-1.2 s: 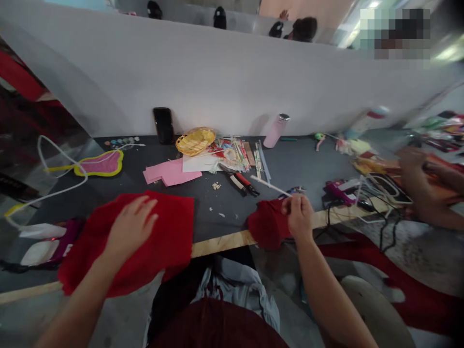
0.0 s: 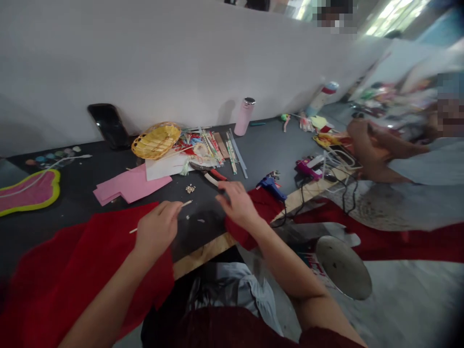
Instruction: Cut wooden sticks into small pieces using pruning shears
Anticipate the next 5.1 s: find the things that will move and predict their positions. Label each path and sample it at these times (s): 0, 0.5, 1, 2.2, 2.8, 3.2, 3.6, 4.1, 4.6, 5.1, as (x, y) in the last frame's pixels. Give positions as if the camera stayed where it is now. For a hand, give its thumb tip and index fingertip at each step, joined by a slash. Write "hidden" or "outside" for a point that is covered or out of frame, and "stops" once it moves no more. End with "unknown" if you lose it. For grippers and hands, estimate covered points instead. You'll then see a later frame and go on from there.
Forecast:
thin wooden stick: (161, 217) (150, 215) (153, 215) (151, 213) (143, 204) (149, 190) (148, 190) (147, 193) (149, 192) (152, 195)
pruning shears: (210, 175) (210, 175) (210, 175) (210, 175) (211, 155) (199, 165) (183, 184) (180, 186) (177, 187) (180, 188)
blue hot glue gun: (272, 186) (277, 183) (259, 165) (261, 169) stops
left hand: (173, 210)/(181, 206) (166, 208)/(170, 202) (168, 209)/(171, 203) (168, 207)/(170, 203) (162, 194)/(165, 191) (153, 190)/(156, 184) (152, 189)/(152, 187) (155, 191)/(158, 189) (157, 191)/(159, 191) (160, 192)/(164, 194)
right hand: (224, 197)/(221, 187) (283, 191)/(281, 181) (265, 172)/(260, 164) (208, 183)/(212, 174) (209, 165)/(210, 159) (200, 188)/(191, 175) (200, 195)/(184, 184) (199, 196)/(185, 186) (198, 196)/(185, 185) (199, 198)/(184, 173)

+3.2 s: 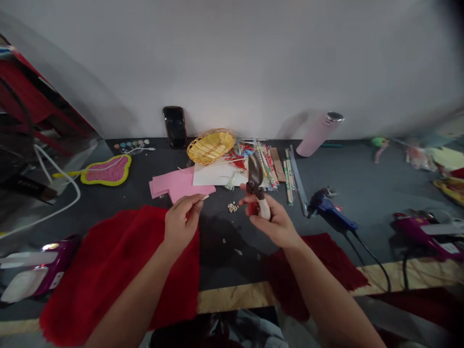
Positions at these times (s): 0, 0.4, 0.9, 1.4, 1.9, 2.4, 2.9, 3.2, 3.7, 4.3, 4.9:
thin wooden stick: (196, 202) (195, 202) (194, 204) (196, 204) (197, 208) (197, 206) (197, 207) (198, 208) (198, 210) (201, 206) (203, 208)
pruning shears: (256, 189) (229, 201) (224, 202) (221, 202) (225, 206) (225, 206) (225, 208) (226, 208) (226, 209) (229, 204) (229, 206)
left hand: (200, 204)/(204, 197) (200, 203)/(200, 199) (202, 205)/(205, 203) (203, 206)/(205, 205) (206, 208)/(208, 209) (206, 207)/(208, 207) (205, 209)/(207, 213) (206, 209)/(208, 209) (206, 211)/(207, 217) (206, 208)/(205, 207) (204, 209)/(205, 212)
right hand: (251, 218)/(244, 199) (245, 220)/(230, 202) (243, 221)/(230, 205) (242, 221)/(231, 204) (243, 223)/(234, 191) (237, 221)/(231, 192) (236, 223)/(228, 196) (241, 223)/(230, 196) stops

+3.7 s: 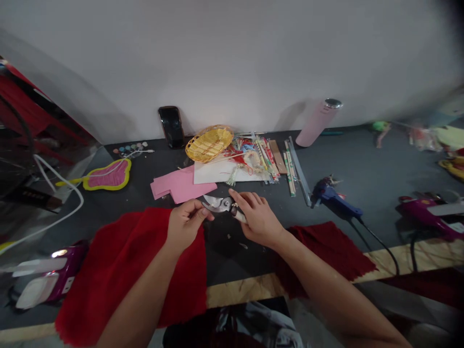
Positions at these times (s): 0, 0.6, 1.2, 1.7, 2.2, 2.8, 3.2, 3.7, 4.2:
thin wooden stick: (199, 208) (203, 204) (205, 206) (203, 202) (205, 206) (206, 205) (204, 199) stops
left hand: (208, 208)/(210, 214) (208, 205)/(207, 205) (206, 206)/(207, 210) (205, 203)/(204, 202) (207, 205)/(206, 207) (206, 205)/(209, 209) (204, 202)/(205, 201) stops

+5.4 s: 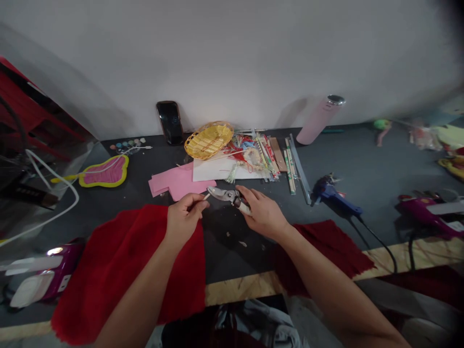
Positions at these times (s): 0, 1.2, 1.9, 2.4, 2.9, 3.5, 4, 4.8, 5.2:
thin wooden stick: (204, 199) (205, 204) (204, 200) (205, 206) (205, 202) (206, 209) (207, 201) stops
left hand: (206, 202)/(206, 201) (206, 204)/(210, 209) (206, 202)/(206, 203) (208, 206)/(209, 211) (205, 202)/(208, 207) (208, 207)/(209, 215) (208, 203)/(208, 205) (207, 203)/(207, 210) (208, 204)/(210, 209)

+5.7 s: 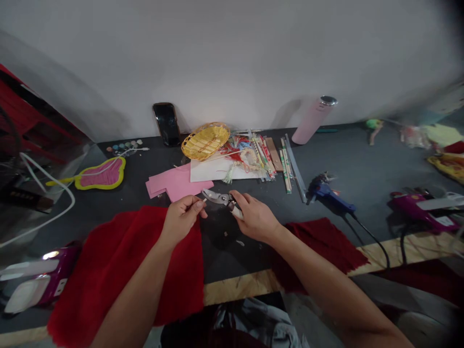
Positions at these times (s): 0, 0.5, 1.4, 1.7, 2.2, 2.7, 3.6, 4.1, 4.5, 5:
thin wooden stick: (203, 201) (202, 213) (203, 207) (203, 202) (202, 206) (203, 206) (201, 207) (201, 202) (204, 202) (206, 203)
pruning shears: (227, 200) (225, 206) (227, 202) (225, 201) (226, 203) (226, 204) (224, 204) (238, 188) (278, 170) (270, 180)
left hand: (202, 202)/(204, 209) (207, 211)/(205, 221) (205, 207)/(207, 217) (204, 204)/(206, 211) (205, 207)/(206, 215) (204, 205)/(206, 214) (204, 207)/(201, 218) (201, 202)/(203, 213) (205, 204)/(206, 212) (207, 206)/(209, 211)
right hand: (236, 214)/(231, 193) (238, 215)/(227, 190) (239, 215)/(230, 189) (238, 217)/(230, 195) (238, 216)/(229, 192) (239, 217)/(230, 196) (236, 218)/(228, 197) (245, 198)/(244, 178) (273, 181)/(284, 165) (275, 206)/(275, 203)

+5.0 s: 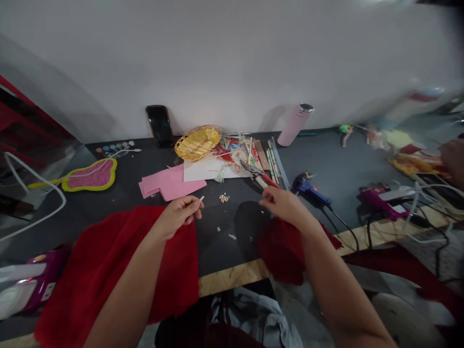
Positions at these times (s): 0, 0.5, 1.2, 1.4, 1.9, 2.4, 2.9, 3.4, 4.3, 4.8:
thin wooden stick: (200, 199) (201, 201) (205, 202) (206, 200) (196, 193) (189, 191) (187, 194) (187, 192) (188, 195) (191, 197)
pruning shears: (260, 177) (260, 177) (260, 177) (258, 174) (267, 164) (219, 183) (211, 190) (211, 190) (210, 192) (214, 195)
left hand: (201, 202)/(203, 208) (202, 204)/(204, 207) (204, 205)/(206, 206) (203, 202)/(204, 203) (196, 196)/(197, 196) (192, 192)/(191, 190) (192, 194)/(194, 193) (192, 194)/(194, 195) (194, 195)/(196, 198) (196, 197)/(199, 201)
right hand: (264, 202)/(263, 199) (235, 196)/(228, 197) (248, 182)/(244, 179) (258, 184)/(264, 180) (259, 174)/(262, 173) (236, 206)/(220, 190) (230, 210)/(216, 197) (229, 209)/(216, 197) (227, 209)/(218, 194) (226, 209)/(221, 191)

